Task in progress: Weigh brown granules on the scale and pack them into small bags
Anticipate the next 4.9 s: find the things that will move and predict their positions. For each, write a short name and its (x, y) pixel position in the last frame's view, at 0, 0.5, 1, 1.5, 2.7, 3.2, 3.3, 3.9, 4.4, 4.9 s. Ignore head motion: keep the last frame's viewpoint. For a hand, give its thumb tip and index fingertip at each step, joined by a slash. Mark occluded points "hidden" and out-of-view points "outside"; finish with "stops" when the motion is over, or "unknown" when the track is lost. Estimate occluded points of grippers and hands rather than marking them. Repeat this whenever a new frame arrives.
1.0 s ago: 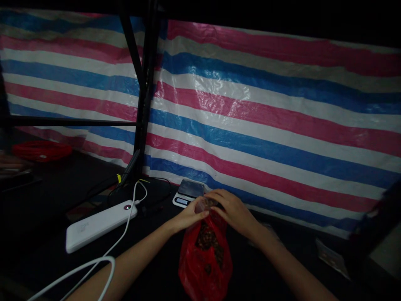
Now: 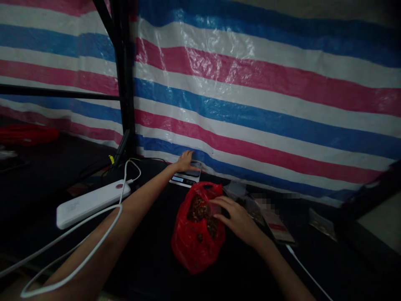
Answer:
red plastic bag of brown granules: (199, 227) (199, 229) (196, 213) (208, 213) (224, 233) (225, 237) stops
small clear plastic cup: (214, 208) (204, 209) (207, 210) (207, 209) (234, 192) (224, 197) (224, 197) (244, 190) (231, 193) (235, 194)
small clear zip bag with granules: (193, 166) (189, 169) (189, 169) (189, 169) (189, 169) (194, 168) (195, 168) (221, 193) (218, 197) (217, 197)
left hand: (201, 169)/(195, 152) (186, 238)/(169, 238) (176, 193)/(177, 196) (190, 194)/(192, 193) (196, 210)/(200, 196) (200, 172)/(201, 163) (200, 172)/(202, 164) (227, 200)/(231, 189) (226, 205)/(231, 197) (224, 199)/(227, 190)
right hand: (215, 215)/(209, 202) (211, 211)/(201, 205) (209, 218)/(202, 209) (203, 215)/(201, 204) (240, 195)/(235, 185) (230, 197)/(226, 189) (229, 198)/(225, 189) (245, 192)/(248, 183) (234, 197)/(228, 187) (237, 198)/(233, 186)

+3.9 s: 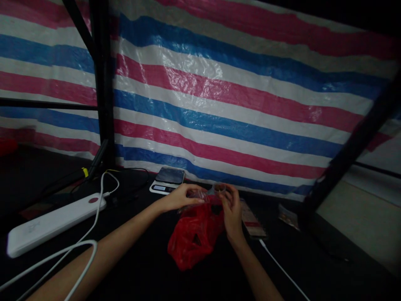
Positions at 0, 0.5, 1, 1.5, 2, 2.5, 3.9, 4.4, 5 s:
red plastic bag of brown granules: (195, 234) (195, 234) (195, 234) (195, 234) (195, 234) (196, 238) (188, 227) (185, 225) (185, 228)
small clear plastic cup: (219, 191) (208, 195) (210, 196) (206, 197) (215, 192) (203, 202) (198, 216) (189, 220) (193, 212)
small clear zip bag with granules: (198, 196) (195, 201) (195, 201) (174, 170) (174, 173) (173, 176) stops
left hand: (203, 202)/(209, 192) (203, 208)/(209, 200) (201, 202)/(205, 193) (179, 171)/(177, 162) (203, 190)/(208, 182) (190, 252)/(191, 244) (172, 216)/(169, 214) (169, 203)/(170, 202) (168, 213)/(170, 196)
right hand: (220, 194)/(223, 185) (210, 199)/(204, 190) (212, 200)/(209, 189) (206, 202)/(211, 185) (216, 195)/(216, 186) (204, 204)/(203, 196) (200, 221)/(192, 212) (188, 230)/(182, 219) (195, 219)/(191, 205)

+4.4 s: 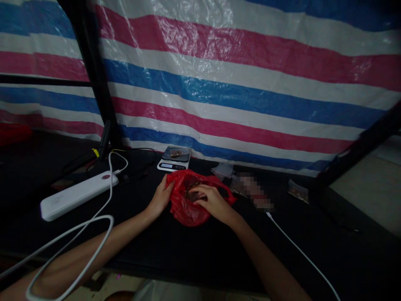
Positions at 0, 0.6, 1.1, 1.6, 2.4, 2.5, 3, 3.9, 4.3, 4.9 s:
small clear plastic cup: (195, 194) (199, 187) (201, 183) (201, 179) (219, 167) (217, 168) (209, 174) (218, 168) (208, 174) (201, 183)
small clear zip bag with granules: (177, 154) (177, 154) (177, 154) (182, 151) (198, 173) (198, 178) (195, 178) (179, 144) (181, 149) (176, 152)
left hand: (175, 179)/(177, 178) (174, 188)/(175, 173) (186, 157)/(187, 146) (185, 157)/(184, 147) (202, 178)/(206, 168) (204, 183)/(208, 172) (203, 186)/(207, 174) (186, 146)/(184, 139) (186, 151)/(183, 140) (186, 186)/(187, 186)
right hand: (195, 202)/(189, 193) (201, 194)/(197, 181) (205, 189)/(201, 177) (206, 184)/(201, 174) (223, 171)/(220, 162) (222, 171)/(220, 162) (212, 178)/(210, 168) (221, 172)/(222, 164) (211, 178)/(211, 170) (205, 185)/(203, 172)

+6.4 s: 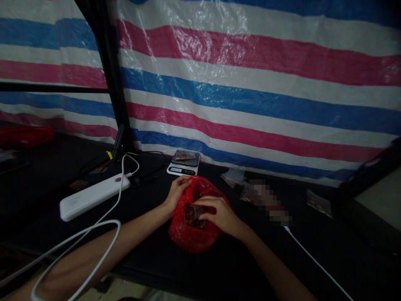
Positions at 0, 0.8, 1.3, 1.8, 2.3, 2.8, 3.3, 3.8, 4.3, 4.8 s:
small clear plastic cup: (192, 212) (208, 190) (215, 183) (212, 184) (213, 182) (212, 182) (214, 182) (220, 176) (218, 182) (216, 183)
small clear zip bag with granules: (185, 156) (185, 156) (185, 156) (185, 156) (185, 156) (191, 156) (191, 156) (203, 179) (206, 185) (204, 185)
left hand: (194, 182)/(193, 181) (198, 184)/(198, 185) (198, 184)/(198, 185) (195, 183)/(196, 178) (193, 158)/(194, 148) (193, 158)/(192, 151) (195, 159)/(193, 153) (207, 182)/(212, 174) (208, 191)/(214, 183) (208, 192)/(213, 186)
right hand: (198, 219)/(191, 204) (211, 198)/(207, 184) (215, 190)/(213, 178) (213, 191)/(214, 179) (213, 190)/(214, 179) (214, 190)/(215, 178) (215, 189)/(215, 178) (222, 183)/(223, 171) (222, 186)/(216, 174) (223, 187)/(215, 176)

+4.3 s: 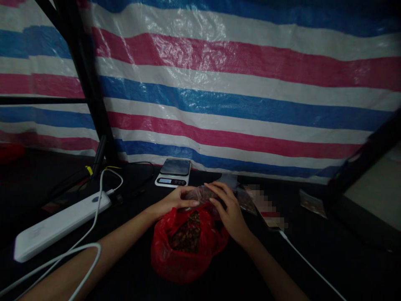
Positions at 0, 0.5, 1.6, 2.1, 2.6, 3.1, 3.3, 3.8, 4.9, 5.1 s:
small clear zip bag with granules: (196, 196) (194, 197) (175, 161) (176, 167) (176, 167) (176, 167) (176, 167) (182, 165) (208, 193) (209, 196)
left hand: (199, 204)/(205, 194) (199, 205)/(205, 197) (180, 164)/(181, 156) (172, 167)/(174, 160) (164, 175)/(168, 173) (160, 175)/(166, 175) (160, 176)/(166, 176) (185, 167)/(185, 160) (209, 180)/(213, 175) (207, 182)/(207, 186)
right hand: (213, 197)/(206, 184) (214, 198)/(205, 187) (213, 197)/(213, 186) (214, 200)/(217, 185) (227, 196)/(219, 183) (226, 197)/(220, 182) (227, 196)/(219, 183) (227, 198)/(216, 183) (219, 192)/(216, 189) (219, 191)/(216, 190)

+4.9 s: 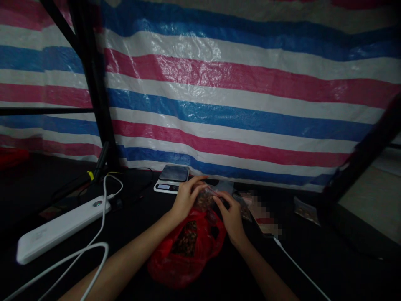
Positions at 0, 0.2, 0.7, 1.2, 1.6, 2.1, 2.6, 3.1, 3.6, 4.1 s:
small clear zip bag with granules: (205, 199) (206, 202) (206, 206) (206, 207) (208, 210) (209, 213) (212, 215) (244, 202) (244, 207) (244, 207)
empty small clear zip bag: hidden hidden hidden hidden hidden hidden hidden hidden (225, 188) (190, 185)
left hand: (206, 186)/(210, 181) (204, 188)/(204, 192) (201, 191)/(202, 193) (202, 192)/(203, 195) (205, 195)/(205, 197) (207, 201)/(210, 202) (207, 202)/(209, 207) (186, 180)/(189, 183) (187, 181)/(189, 187) (194, 190)/(194, 192)
right hand: (215, 198)/(213, 195) (216, 197)/(212, 196) (217, 195)/(212, 195) (214, 196)/(211, 196) (213, 197)/(211, 198) (212, 200)/(211, 201) (214, 200)/(211, 202) (248, 186)/(244, 184) (228, 196)/(226, 198) (198, 187)/(192, 184)

